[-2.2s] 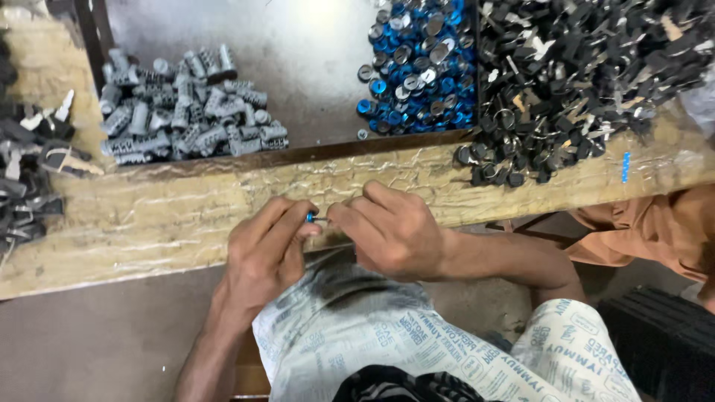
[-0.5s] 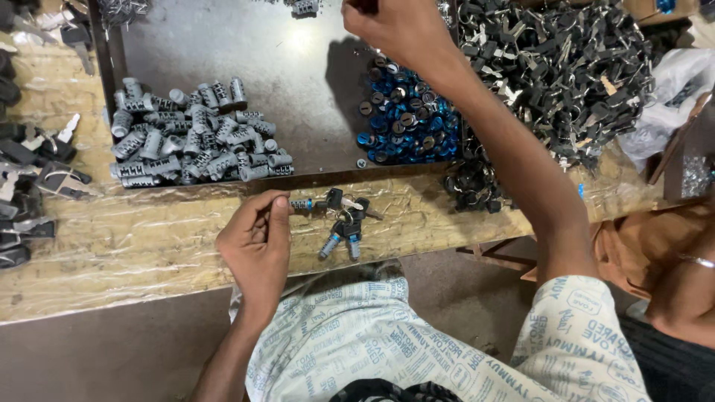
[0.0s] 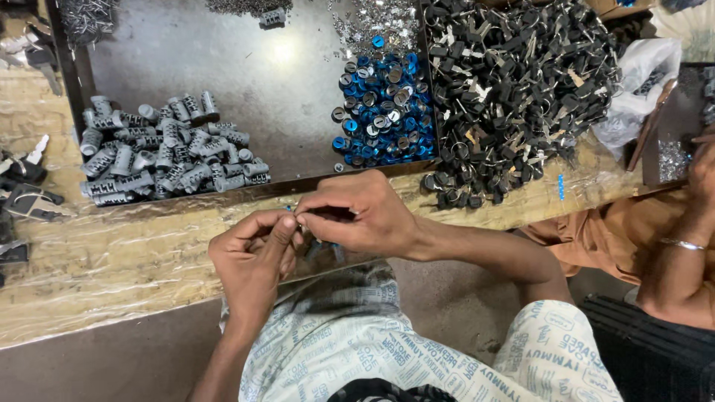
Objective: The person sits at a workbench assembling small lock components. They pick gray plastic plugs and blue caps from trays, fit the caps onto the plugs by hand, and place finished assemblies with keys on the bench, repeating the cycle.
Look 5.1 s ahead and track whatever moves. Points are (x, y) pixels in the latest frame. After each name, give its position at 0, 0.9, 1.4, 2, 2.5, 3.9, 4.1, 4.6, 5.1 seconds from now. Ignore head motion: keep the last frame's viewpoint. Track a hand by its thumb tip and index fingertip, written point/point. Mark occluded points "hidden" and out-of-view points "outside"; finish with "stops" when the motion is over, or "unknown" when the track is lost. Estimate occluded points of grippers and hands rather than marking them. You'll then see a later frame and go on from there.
left hand: (289, 220)/(296, 219) (262, 209)/(268, 211) (289, 229)/(296, 227) (327, 239)/(327, 237) (255, 222)/(258, 221) (240, 212)/(245, 210) (241, 212)/(246, 210) (244, 212)/(247, 211) (250, 222)/(261, 224)
right hand: (305, 222)/(300, 214) (314, 18)/(310, 16) (329, 223)/(325, 227) (345, 236)/(339, 237) (328, 135)/(324, 129) (268, 66)/(256, 68) (264, 62)/(244, 67) (265, 65)/(252, 65) (290, 223)/(298, 216)

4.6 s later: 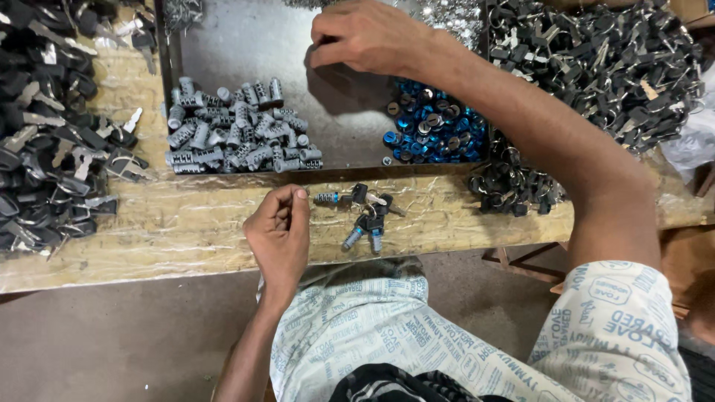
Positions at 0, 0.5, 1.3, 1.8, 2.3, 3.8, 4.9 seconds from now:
gray slotted lock plug: hidden hidden hidden hidden hidden (313, 95) (383, 233)
left hand: (301, 193)/(304, 193) (307, 203)/(317, 206) (340, 223)/(345, 220) (328, 227)/(337, 221) (315, 220)/(322, 216) (291, 197)/(300, 204) (367, 228)/(368, 235)
right hand: (335, 56)/(323, 56) (346, 206)/(354, 201) (354, 224)/(366, 216) (339, 231)/(351, 219) (312, 226)/(311, 207) (328, 100)/(320, 84) (379, 239)/(391, 226)

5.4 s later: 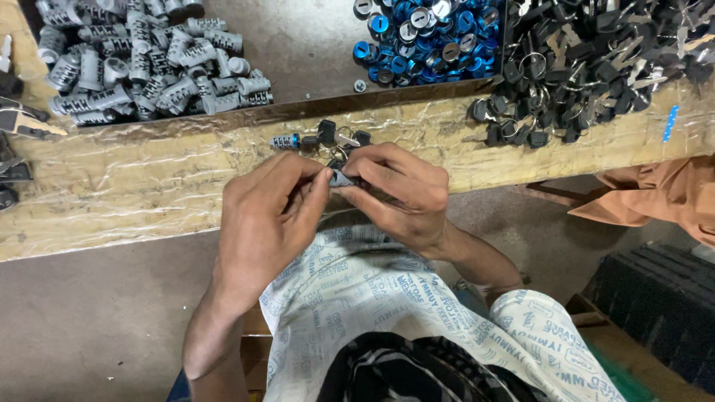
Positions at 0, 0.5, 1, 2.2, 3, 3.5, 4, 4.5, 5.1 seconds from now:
bunch of black-headed keys: (338, 141) (338, 141) (338, 141) (338, 141) (338, 141) (340, 152) (327, 146) (315, 150) (311, 175)
gray lock plug with blue cap: (285, 141) (285, 141) (285, 141) (285, 141) (285, 141) (311, 140) (306, 154) hidden hidden
gray slotted lock plug: (342, 179) (306, 176) (276, 167) (323, 176) (322, 210) (257, 156) (249, 151) (248, 154) (270, 182)
blue metal cap: hidden hidden hidden (325, 173) (326, 208) (257, 151) (248, 147) (248, 149) (275, 179)
left hand: (326, 178)/(315, 179) (303, 176)/(293, 170) (264, 159)/(258, 149) (310, 182)/(306, 173) (330, 203)/(334, 193) (248, 145)/(260, 141) (231, 139)/(253, 138) (232, 152)/(256, 144) (276, 182)/(280, 171)
right hand: (345, 186)/(351, 167) (304, 188)/(313, 172) outside (331, 177)/(331, 166) (340, 219)/(339, 203) (340, 128)/(344, 118) (322, 125)/(328, 107) (318, 162)/(327, 150) (301, 187)/(311, 177)

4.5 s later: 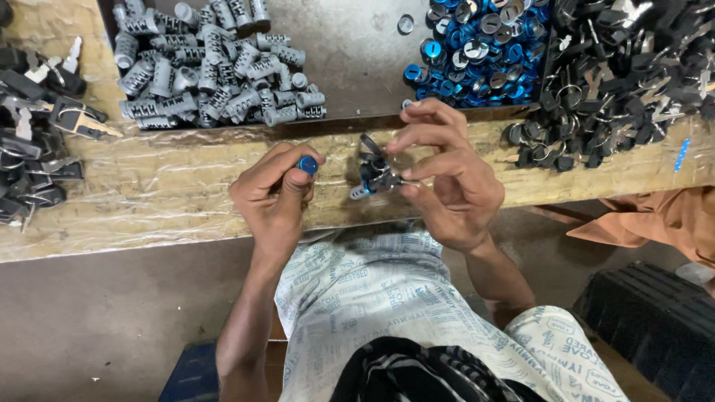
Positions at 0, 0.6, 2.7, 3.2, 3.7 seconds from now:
bunch of black-headed keys: (378, 170) (369, 194) hidden (373, 133) (373, 133)
gray slotted lock plug: (304, 168) (327, 198) hidden (330, 140) (330, 140)
blue metal cap: (307, 164) (334, 196) hidden (341, 135) (341, 135)
left hand: (304, 168)/(317, 160) (342, 199)/(342, 187) (326, 170)/(325, 159) (305, 156)/(305, 147) (296, 145)/(299, 138)
right hand: (396, 185)/(405, 173) (369, 206)/(380, 197) (340, 163)/(340, 163) unknown

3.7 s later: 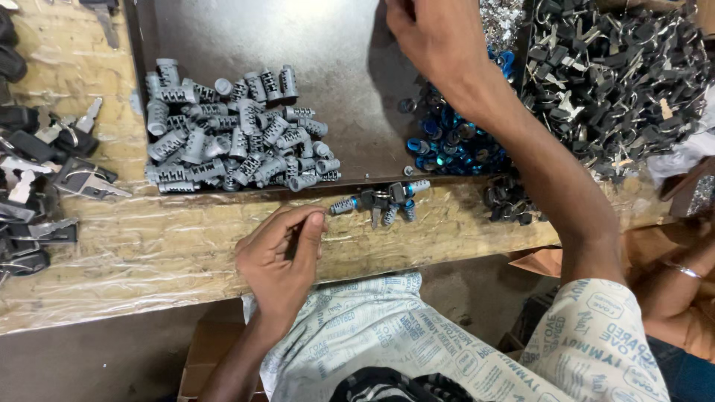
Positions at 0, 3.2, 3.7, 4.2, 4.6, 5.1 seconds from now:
left hand: (317, 216)/(320, 209) (328, 219)/(330, 216) (327, 219)/(329, 217) (321, 221)/(324, 221) (357, 256)/(367, 255) (368, 264)/(376, 258)

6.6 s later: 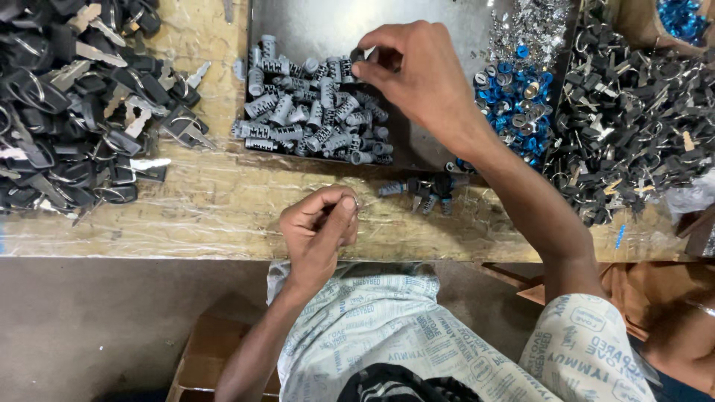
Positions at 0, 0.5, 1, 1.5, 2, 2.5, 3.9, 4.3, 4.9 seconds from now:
gray slotted lock plug: (359, 58) (431, 168) (422, 227) (429, 236) (433, 242) (431, 249) (367, 219) (368, 216) (369, 213)
blue metal cap: (453, 111) (453, 111) (453, 111) (453, 111) (453, 111) (453, 111) (453, 111) (453, 111) (435, 134)
left hand: (346, 203)/(355, 202) (367, 210)/(376, 219) (417, 223)/(420, 236) (433, 229)/(433, 233) (436, 238)/(437, 238) (440, 250)/(439, 251) (375, 208)/(373, 205) (375, 205)/(372, 201) (380, 206)/(376, 203)
right hand: (358, 62)/(366, 45) (433, 173)/(438, 153) (443, 227)/(441, 215) (456, 233)/(442, 226) (460, 241)/(446, 235) (459, 246)/(447, 239) (458, 108)/(462, 101) (463, 123)/(455, 111) (449, 136)/(449, 119)

